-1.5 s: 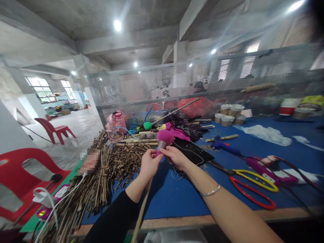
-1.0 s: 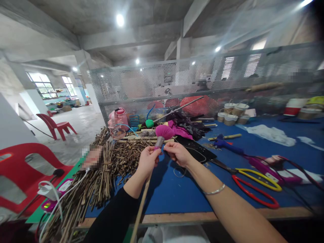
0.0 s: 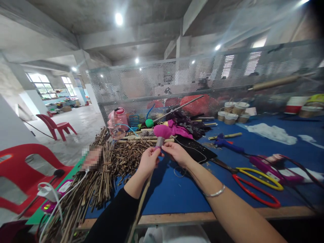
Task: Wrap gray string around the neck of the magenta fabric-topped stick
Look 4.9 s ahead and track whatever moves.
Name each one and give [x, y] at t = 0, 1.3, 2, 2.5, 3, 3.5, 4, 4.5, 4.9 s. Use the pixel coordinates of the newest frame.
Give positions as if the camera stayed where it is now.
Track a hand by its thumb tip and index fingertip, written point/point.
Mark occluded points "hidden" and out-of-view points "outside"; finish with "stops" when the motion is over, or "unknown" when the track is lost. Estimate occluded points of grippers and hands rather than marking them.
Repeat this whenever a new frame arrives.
magenta fabric-topped bamboo stick: [151, 173] [152, 174] [153, 173] [149, 170] [158, 169] [155, 169] [158, 168] [154, 171] [151, 169]
left hand: [162, 148]/[159, 151] [157, 145]/[162, 151] [164, 155]/[160, 153] [160, 147]/[157, 151] [163, 149]/[164, 153] [163, 145]/[161, 149] [161, 145]/[166, 156] [167, 151]/[161, 151] [161, 146]/[158, 149]

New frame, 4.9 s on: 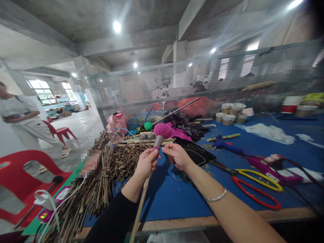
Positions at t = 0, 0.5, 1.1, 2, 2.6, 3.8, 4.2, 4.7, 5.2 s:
magenta fabric-topped bamboo stick: [149, 173] [150, 173] [156, 175] [153, 174] [149, 173] [151, 172] [153, 172] [149, 172] [152, 172]
left hand: [159, 149]/[156, 152] [159, 150]/[159, 154] [153, 149]/[152, 150] [162, 160]/[161, 151] [158, 156]/[159, 150] [161, 152]/[157, 152] [160, 152]/[161, 153] [159, 150]/[156, 155] [160, 149]/[157, 155]

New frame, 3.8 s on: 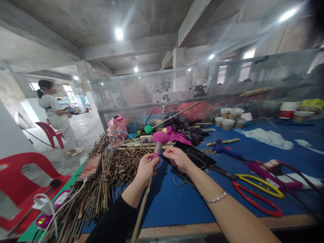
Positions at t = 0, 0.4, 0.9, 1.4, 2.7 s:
right hand: [162, 153]/[167, 157] [163, 152]/[163, 153] [161, 155]/[163, 157] [167, 149]/[168, 152] [163, 153]/[161, 152]

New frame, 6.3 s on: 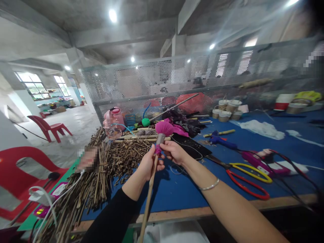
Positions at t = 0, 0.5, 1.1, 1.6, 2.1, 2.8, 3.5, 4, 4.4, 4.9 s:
left hand: [157, 145]/[162, 153] [154, 143]/[156, 150] [154, 144]/[155, 150] [158, 148]/[163, 153] [158, 145]/[155, 149] [159, 147]/[160, 152] [157, 142]/[157, 147] [153, 143]/[156, 148] [152, 147]/[156, 151] [161, 148]/[157, 151]
right hand: [159, 144]/[161, 148] [162, 144]/[162, 146] [161, 143]/[163, 145] [163, 144]/[160, 146] [159, 144]/[163, 146] [163, 147]/[159, 142] [161, 142]/[166, 149] [162, 142]/[171, 149] [159, 144]/[165, 152] [158, 145]/[165, 151]

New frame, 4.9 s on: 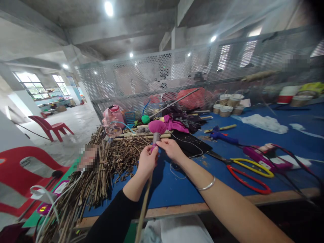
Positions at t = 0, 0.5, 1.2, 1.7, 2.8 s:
left hand: [160, 145]/[157, 147] [157, 144]/[154, 147] [158, 148]/[161, 153] [158, 146]/[154, 149] [159, 148]/[155, 148]
right hand: [157, 142]/[165, 148] [158, 139]/[166, 147] [155, 143]/[159, 148] [159, 142]/[162, 147] [154, 144]/[156, 148]

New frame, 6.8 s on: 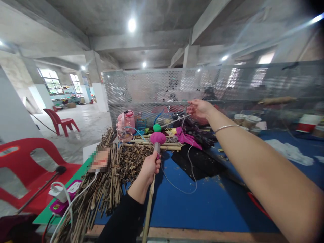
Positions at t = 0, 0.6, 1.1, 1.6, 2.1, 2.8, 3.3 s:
magenta fabric-topped bamboo stick: [153, 178] [155, 182] [164, 195] [153, 194] [164, 172] [165, 176] [169, 181]
gray string: [193, 177] [193, 182] [203, 203] [193, 223] [196, 184] [192, 190] [196, 191]
left hand: [158, 149]/[160, 157] [161, 150]/[163, 158] [186, 158]/[180, 166] [169, 166]/[164, 176] [174, 149]/[172, 157] [174, 153]/[172, 162] [172, 150]/[175, 162]
right hand: [191, 101]/[192, 101] [205, 131]/[206, 127] outside/[195, 239] [268, 234]/[242, 207] [175, 148]/[178, 157] [174, 155]/[176, 160] [177, 156]/[177, 158]

